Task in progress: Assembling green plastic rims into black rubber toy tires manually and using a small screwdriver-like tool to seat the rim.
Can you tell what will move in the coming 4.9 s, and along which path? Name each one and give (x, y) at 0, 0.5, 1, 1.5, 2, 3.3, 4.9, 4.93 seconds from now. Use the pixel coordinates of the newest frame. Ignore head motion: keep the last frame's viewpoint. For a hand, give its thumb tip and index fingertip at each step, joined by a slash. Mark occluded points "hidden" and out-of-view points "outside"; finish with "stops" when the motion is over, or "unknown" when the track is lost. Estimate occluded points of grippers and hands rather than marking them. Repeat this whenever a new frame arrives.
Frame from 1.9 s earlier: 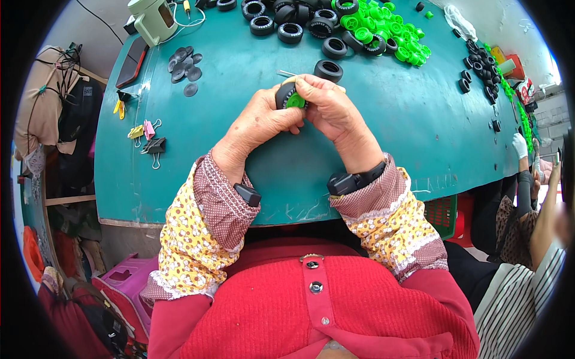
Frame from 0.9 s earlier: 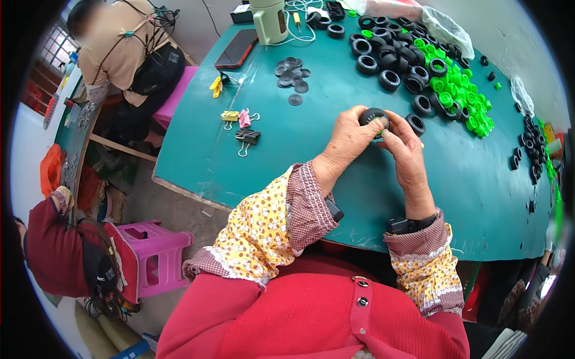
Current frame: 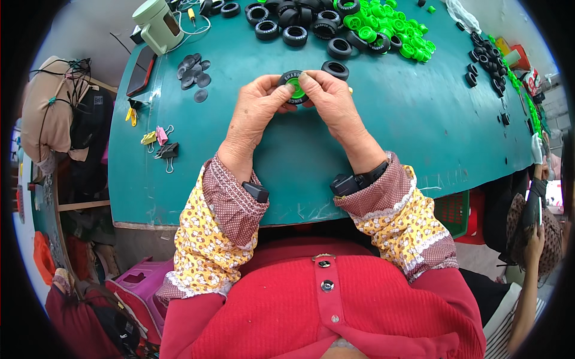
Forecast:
left hand: (293, 86)/(293, 85) (305, 103)/(306, 110) (290, 86)/(290, 84) (286, 83)/(285, 73) (285, 78)/(286, 76) (305, 87)/(304, 86) (306, 99)/(307, 96) (308, 99)/(308, 96)
right hand: (299, 77)/(293, 79) (303, 73)/(293, 88) (300, 75)/(287, 82) (298, 75)/(287, 86) (296, 78)/(287, 89) (313, 68)/(297, 80) (300, 74)/(291, 84) (302, 74)/(292, 85)

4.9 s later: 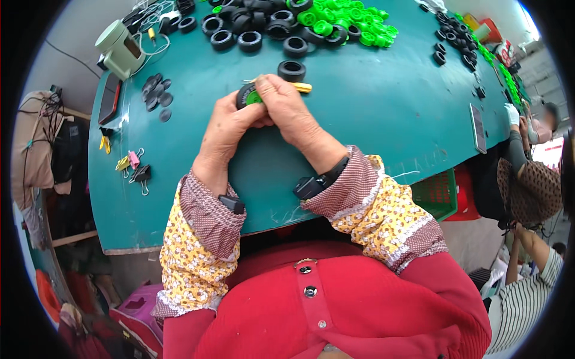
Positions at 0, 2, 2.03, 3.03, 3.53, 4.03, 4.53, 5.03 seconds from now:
black toy tire with green rim: (251, 97) hidden hidden (225, 109) (225, 109) (225, 109) (211, 91) (210, 92)
yellow-handled screwdriver: (283, 84) (283, 84) (283, 84) (283, 84) (283, 84) (269, 82) (275, 83) (286, 81)
black rubber toy tire: (291, 71) (291, 71) (291, 71) (291, 71) (291, 71) (291, 71) (292, 65) (294, 59)
left hand: (267, 103)/(267, 100) (251, 114)/(249, 97) (253, 113)/(251, 97) (341, 172)/(350, 160) (347, 190)/(358, 180) (242, 110)/(227, 85) (195, 83)/(217, 80) (218, 90)/(220, 80)
right hand: (258, 79)/(251, 91) (236, 109)/(232, 112) (231, 122)/(229, 123) (231, 291)/(245, 270) (254, 289)/(266, 274) (274, 83)/(273, 83) (280, 88)/(284, 78) (284, 85)/(291, 77)

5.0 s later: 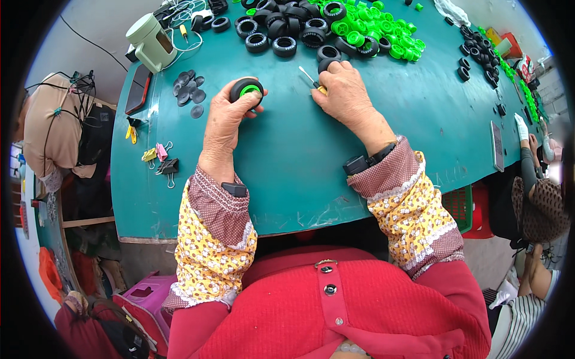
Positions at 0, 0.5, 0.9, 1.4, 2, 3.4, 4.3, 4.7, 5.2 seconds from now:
black toy tire with green rim: (246, 92) (255, 92) (246, 103) (247, 96) (254, 103) (260, 105) (273, 100) stops
yellow-handled screwdriver: (320, 88) (318, 79) (324, 88) (296, 109) (291, 132) (280, 110) (290, 104) (286, 104) (284, 103)
black rubber toy tire: (329, 67) (329, 75) (329, 82) (329, 92) stops
left hand: (255, 91)/(257, 82) (266, 93)/(265, 87) (257, 103)/(256, 93) (259, 99)/(256, 83) (266, 107)/(265, 91) (268, 110)/(265, 91) (274, 105)/(268, 88) (281, 103)/(272, 92) (280, 102)/(275, 88)
right hand: (318, 92)/(325, 85) (313, 86)/(323, 84) (319, 91)/(325, 87) (283, 83)/(269, 89) (278, 110)/(266, 98) (279, 109)/(275, 102) (288, 109)/(278, 91) (286, 102)/(278, 87) (290, 103)/(283, 91)

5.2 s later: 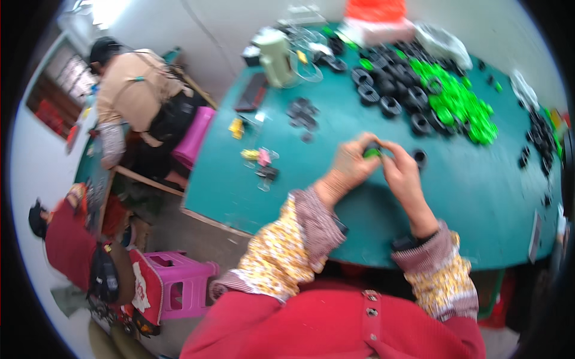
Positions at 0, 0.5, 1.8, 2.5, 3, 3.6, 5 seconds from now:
black toy tire with green rim: (371, 151) (366, 150) (366, 151) (367, 149) (368, 147) (371, 147) (359, 144)
yellow-handled screwdriver: (383, 157) (386, 158) (378, 158) (379, 155) (385, 155) (382, 153) (413, 161)
left hand: (378, 155)/(377, 141) (374, 156)/(374, 140) (372, 157)/(373, 144) (373, 156)/(373, 146) (374, 155)/(375, 139) (375, 151)/(374, 135) (354, 133)/(361, 129)
right hand: (385, 158)/(382, 146) (381, 156)/(376, 145) (379, 157)/(377, 145) (380, 156)/(378, 143) (380, 155)/(375, 147) (381, 154)/(380, 143) (370, 150)/(368, 150)

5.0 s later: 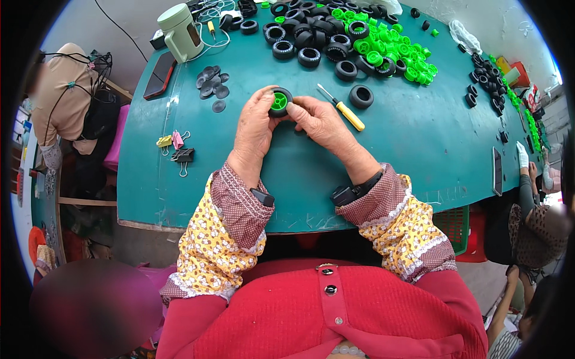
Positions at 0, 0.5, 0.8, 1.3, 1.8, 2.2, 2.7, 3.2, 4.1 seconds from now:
black toy tire with green rim: (279, 101) (293, 98) (296, 98) (303, 102) (296, 97) (292, 97) (301, 104) (279, 90) (297, 107)
left hand: (271, 91)/(279, 85) (302, 101)/(296, 87) (307, 102)/(300, 87) (312, 106)/(304, 90) (294, 98)/(295, 95) (304, 104)/(303, 104) (312, 112)/(311, 108) (282, 88)/(291, 89) (311, 110)/(306, 94)
right hand: (292, 106)/(291, 107) (304, 90)/(297, 94) (303, 81)/(294, 92) (308, 81)/(299, 97) (305, 88)/(298, 93) (299, 83)/(289, 90) (307, 84)/(295, 96) (298, 86)/(288, 92) (302, 89)/(295, 98)

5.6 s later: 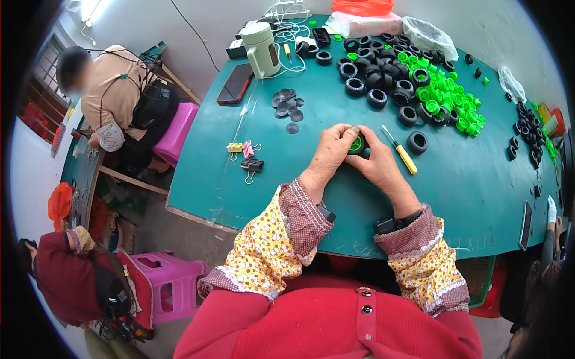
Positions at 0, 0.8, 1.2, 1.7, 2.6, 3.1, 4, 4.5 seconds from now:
black toy tire with green rim: (357, 144) (354, 142) (358, 134) (356, 131) (352, 128) (355, 134) (360, 137) (349, 131)
left hand: (355, 128)/(359, 131) (350, 126)/(353, 135) (344, 118)/(351, 126) (347, 124)/(352, 129) (347, 129)/(349, 120) (353, 132)/(355, 125) (369, 139)/(367, 126) (341, 118)/(355, 122)
right hand: (345, 157)/(356, 128) (342, 160)/(354, 128) (349, 149)/(362, 119) (354, 147)/(361, 124) (365, 131)/(358, 126) (364, 131)/(357, 129) (371, 126)/(359, 133) (369, 126)/(358, 129)

